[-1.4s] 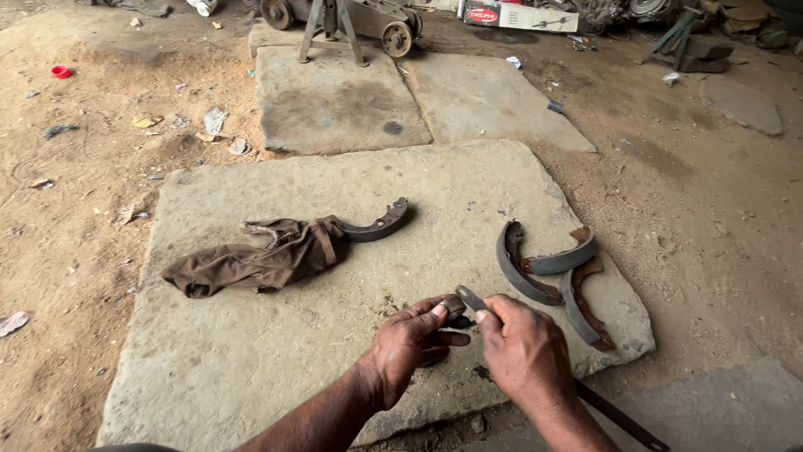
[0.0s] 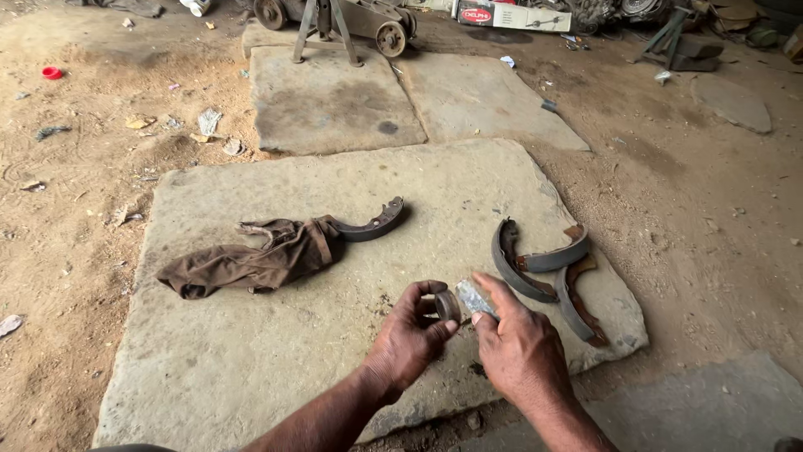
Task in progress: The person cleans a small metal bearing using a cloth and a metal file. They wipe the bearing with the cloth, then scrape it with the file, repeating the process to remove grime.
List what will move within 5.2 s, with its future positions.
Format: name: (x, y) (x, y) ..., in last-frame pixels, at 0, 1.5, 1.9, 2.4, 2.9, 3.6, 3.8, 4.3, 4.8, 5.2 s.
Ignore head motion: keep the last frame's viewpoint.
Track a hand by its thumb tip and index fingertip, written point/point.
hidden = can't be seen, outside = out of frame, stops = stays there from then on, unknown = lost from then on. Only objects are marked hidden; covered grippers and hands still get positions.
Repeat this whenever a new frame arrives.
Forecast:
long flat metal file: (476, 299) (463, 313) (477, 304) (475, 305) (471, 306) (474, 302) (474, 301) (475, 297) (465, 301) (460, 300)
left hand: (451, 324)/(441, 292) (446, 328)/(438, 296) (460, 327)/(438, 283) (458, 326)/(435, 284) (449, 320)/(426, 280) (446, 324)/(448, 286) (446, 331)/(449, 297) (429, 305)/(450, 290) (427, 303)/(449, 293) (427, 298)/(449, 299)
right hand: (477, 320)/(483, 276) (471, 333)/(467, 300) (480, 324)/(482, 293) (473, 322)/(477, 291) (473, 326)/(474, 292) (474, 318)/(479, 286) (471, 316)/(475, 283) (477, 316)/(483, 281) (470, 312)/(472, 279) (469, 316)/(471, 291)

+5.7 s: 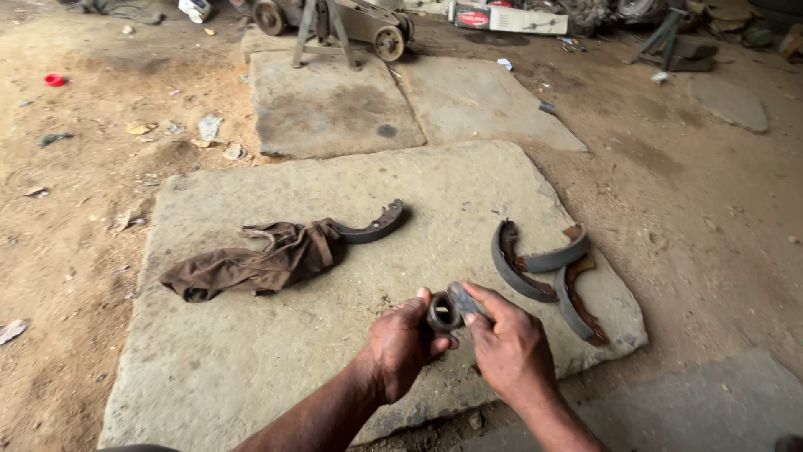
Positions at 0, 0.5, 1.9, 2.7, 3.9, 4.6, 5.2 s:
small metal bearing ring: (443, 311) (436, 316) (427, 304) (430, 306) (439, 310) (369, 309) (406, 332)
long flat metal file: (464, 301) (450, 306) (441, 311) (458, 305) (469, 311) (433, 327) (426, 323)
dark round ball bearing: (429, 351) (429, 351) (429, 351) (429, 351) (429, 351) (416, 328) (463, 282)
left hand: (419, 293)/(447, 308) (418, 290)/(446, 311) (406, 287)/(437, 299) (407, 291)/(433, 303) (451, 317)/(445, 299) (376, 316)/(368, 302) (412, 346)/(404, 331)
right hand: (472, 319)/(469, 288) (461, 319)/(457, 291) (457, 328)/(450, 298) (469, 319)/(464, 290) (478, 327)/(476, 305) (428, 353)/(424, 328) (427, 337)/(428, 319)

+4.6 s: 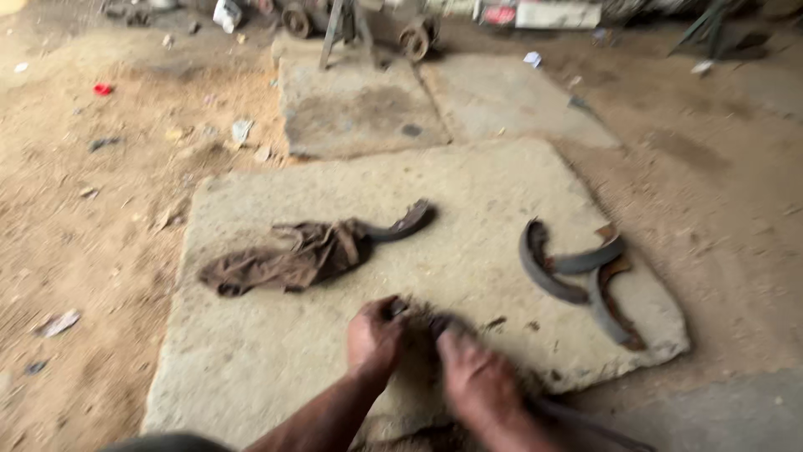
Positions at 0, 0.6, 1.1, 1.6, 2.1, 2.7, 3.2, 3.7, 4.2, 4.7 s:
small metal bearing ring: (397, 309) (434, 333) (429, 338) (430, 340) (428, 345) (436, 342) (433, 337) (432, 338) (429, 339) (435, 337)
long flat metal file: (462, 329) (454, 324) (438, 321) (439, 325) (438, 332) (458, 332) (470, 336) (461, 330) (439, 327) (452, 352)
dark round ball bearing: (444, 329) (493, 284) stops
left hand: (403, 316)/(395, 302) (441, 348)/(432, 332) (437, 352)/(432, 339) (436, 351)/(433, 336) (438, 356)/(431, 347) (440, 361)/(432, 345) (441, 354)/(430, 331) (438, 355)/(430, 338) stops
right hand: (456, 355)/(452, 329) (455, 338)/(455, 321) (447, 334)/(442, 314) (443, 339)/(442, 314) (445, 341)/(443, 322) (461, 342)/(460, 325) (466, 358)/(478, 331) (470, 351)/(474, 345) (442, 344)/(445, 318) (451, 364)/(457, 341)

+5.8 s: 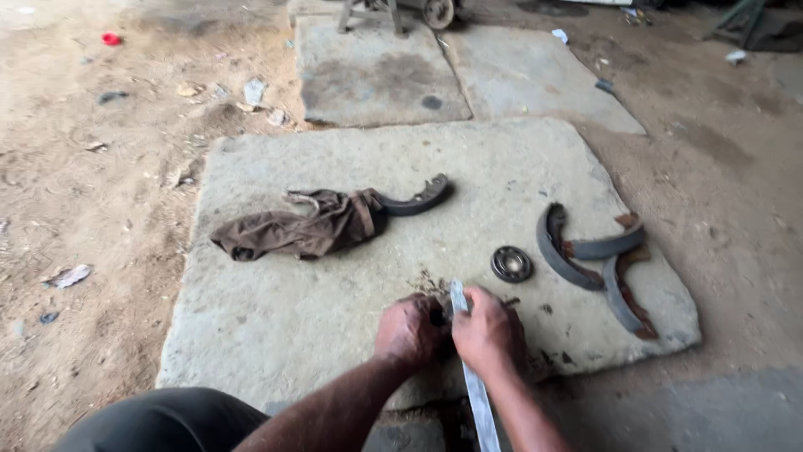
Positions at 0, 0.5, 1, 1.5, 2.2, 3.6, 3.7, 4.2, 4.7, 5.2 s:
small metal bearing ring: (440, 314) (455, 326) (449, 332) (445, 328) (442, 325) (441, 322) stops
long flat metal file: (460, 304) (488, 311) (474, 326) (470, 319) (463, 318) (459, 323) (454, 317) (448, 314) (455, 319) (447, 315)
left hand: (450, 327)/(438, 317) (456, 341)/(453, 312) (450, 355)/(445, 311) (451, 350)/(442, 312) (456, 346)/(443, 309) (448, 338)/(435, 309) (450, 336)/(435, 305) (449, 331)/(435, 310) stops
right hand: (460, 302)/(464, 282) (486, 316)/(494, 302) (475, 345)/(487, 314) (468, 337)/(479, 303) (468, 342)/(476, 304) (464, 346)/(467, 311) (465, 354)/(465, 316) (457, 355)/(456, 321) (457, 352)/(458, 311) (458, 358)/(454, 316)

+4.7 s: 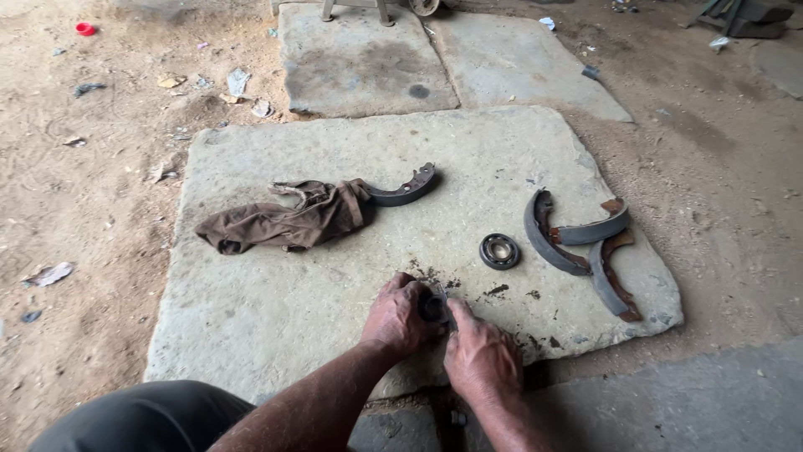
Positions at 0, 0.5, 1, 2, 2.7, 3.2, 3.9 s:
right hand: (449, 337)/(449, 298) (450, 344)/(445, 303) (447, 340)/(443, 311) (471, 321)/(467, 297) (457, 335)/(453, 310) (463, 330)/(458, 308) (465, 332)/(465, 309)

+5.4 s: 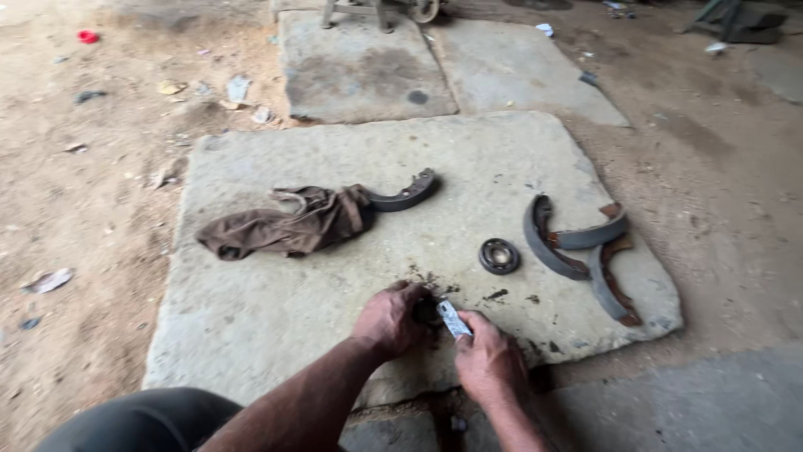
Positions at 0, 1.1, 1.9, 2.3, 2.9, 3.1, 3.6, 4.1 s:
long flat metal file: (453, 319) (459, 314) (447, 322) (443, 321) (478, 297) (533, 273) (601, 341) (601, 362)
right hand: (460, 334)/(461, 313) (468, 339)/(468, 321) (454, 336)/(453, 317) (452, 343)/(450, 322) (479, 313)/(483, 298) (536, 295)/(544, 282) (612, 360)/(616, 345) (616, 383)/(617, 368)

